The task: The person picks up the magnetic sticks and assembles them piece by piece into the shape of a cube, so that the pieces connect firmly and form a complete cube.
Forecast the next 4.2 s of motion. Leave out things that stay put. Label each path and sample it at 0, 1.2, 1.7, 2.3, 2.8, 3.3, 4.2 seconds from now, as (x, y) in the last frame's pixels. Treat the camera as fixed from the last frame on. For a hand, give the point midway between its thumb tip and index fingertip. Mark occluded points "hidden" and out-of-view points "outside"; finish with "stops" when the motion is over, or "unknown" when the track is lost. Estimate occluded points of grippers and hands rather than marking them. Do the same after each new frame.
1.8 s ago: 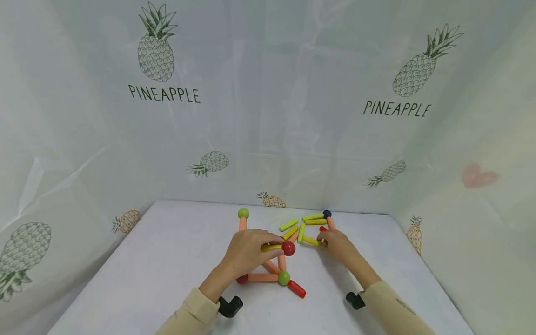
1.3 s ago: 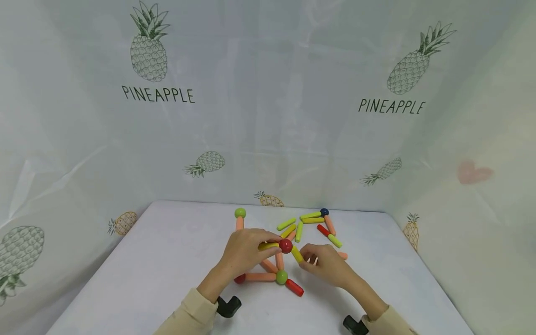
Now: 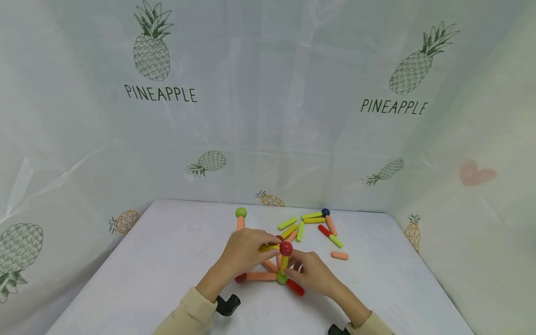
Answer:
short red magnetic stick: (296, 288) (296, 288) (299, 275) (301, 280) (280, 276) (261, 260) (256, 255)
left hand: (282, 251) (251, 252) (250, 253) unknown
right hand: (284, 272) (290, 268) (298, 281) (300, 287) (280, 284) (262, 267) (259, 261)

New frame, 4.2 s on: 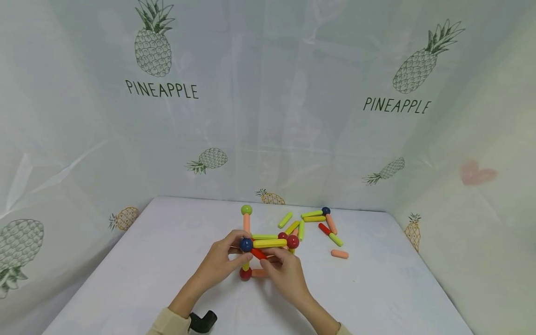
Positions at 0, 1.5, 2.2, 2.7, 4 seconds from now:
lime green magnetic stick: (301, 230) (301, 230) (303, 238) (309, 254) (274, 267)
right hand: (260, 260) (308, 235) (305, 242) (310, 260) (272, 273)

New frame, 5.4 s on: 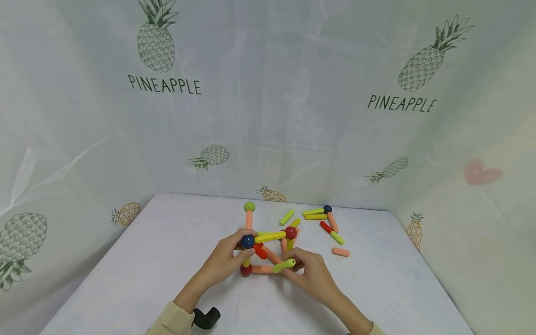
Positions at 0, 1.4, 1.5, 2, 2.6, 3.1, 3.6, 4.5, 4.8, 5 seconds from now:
yellow magnetic stick: (291, 245) (291, 247) (291, 247) (291, 247) (289, 245) (288, 247) (289, 255) (270, 264) stops
short red magnetic stick: (260, 251) (261, 252) (261, 252) (262, 251) (258, 250) (259, 250) (259, 249) (250, 236) (250, 238) hidden
lime green magnetic stick: (284, 265) (281, 267) (280, 266) (277, 263) (273, 261) (275, 261) (275, 263) (260, 256) (259, 259) (255, 252)
yellow magnetic stick: (295, 224) (295, 224) (295, 224) (295, 224) (295, 224) (295, 224) (300, 228) (316, 253) stops
long peach magnetic stick: (298, 233) (298, 233) (298, 233) (298, 233) (298, 233) (298, 233) (298, 233) (321, 264) (320, 295) (320, 295)
left hand: (257, 247) (258, 247) (258, 247) (257, 247) (254, 247) (254, 247) (253, 246) (246, 225) (256, 243) (263, 252)
right hand: (282, 270) (277, 271) (276, 272) (277, 271) (274, 268) (286, 261) (287, 267) (269, 276) (264, 276) (264, 276)

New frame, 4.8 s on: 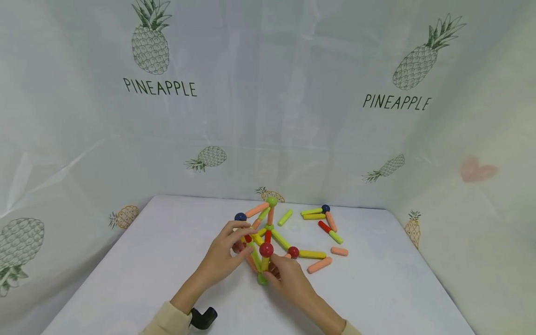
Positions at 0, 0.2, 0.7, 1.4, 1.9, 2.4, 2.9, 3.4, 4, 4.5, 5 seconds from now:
yellow magnetic stick: (265, 264) (264, 265) (262, 267) (258, 268) (245, 259) stops
yellow magnetic stick: (314, 216) (314, 216) (314, 216) (314, 216) (314, 216) (314, 216) (314, 216) (314, 216) (311, 217) (307, 219) (296, 230)
yellow magnetic stick: (312, 254) (312, 254) (312, 254) (304, 261) (298, 270) (305, 276) stops
left hand: (254, 243) (261, 253) (263, 257) (259, 257) (245, 248) (244, 247) (245, 247) stops
right hand: (263, 276) (262, 276) (281, 261) (294, 263) (287, 271) (299, 259) (328, 210) (324, 213) (320, 221) (316, 223) (304, 237)

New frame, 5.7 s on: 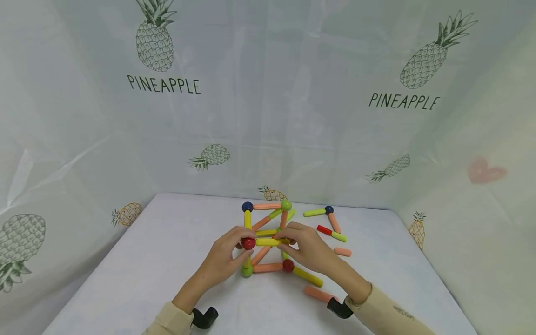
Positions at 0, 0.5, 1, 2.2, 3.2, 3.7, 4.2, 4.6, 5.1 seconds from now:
dark blue magnetic ball: (328, 209) (328, 209) (328, 209) (330, 216) (330, 225) (329, 221) (308, 233) (293, 240) (293, 241)
long lime green magnetic stick: (314, 213) (314, 213) (314, 213) (315, 218) (314, 226) stops
right hand: (277, 248) (276, 248) (295, 234) (331, 219) (328, 231) (326, 226) (308, 237) (294, 246) (294, 247)

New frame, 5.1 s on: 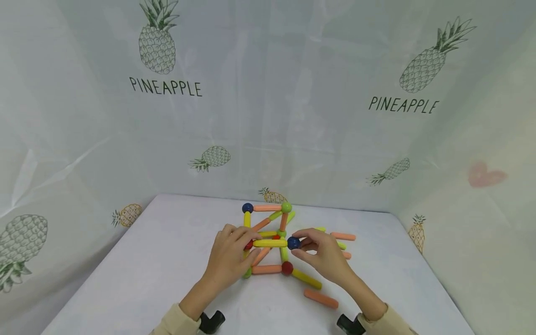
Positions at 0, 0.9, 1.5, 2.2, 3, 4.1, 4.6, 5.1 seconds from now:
yellow magnetic stick: (307, 279) (307, 279) (304, 277) (305, 280) (298, 265) (291, 268) (298, 259) (298, 259)
left hand: (262, 249) (290, 247) (290, 246) (291, 246) (292, 247) (290, 255) (267, 246) (262, 251)
right hand: (295, 249) (298, 249) (305, 282) (305, 285) (299, 269) (294, 270) (300, 261) (302, 261)

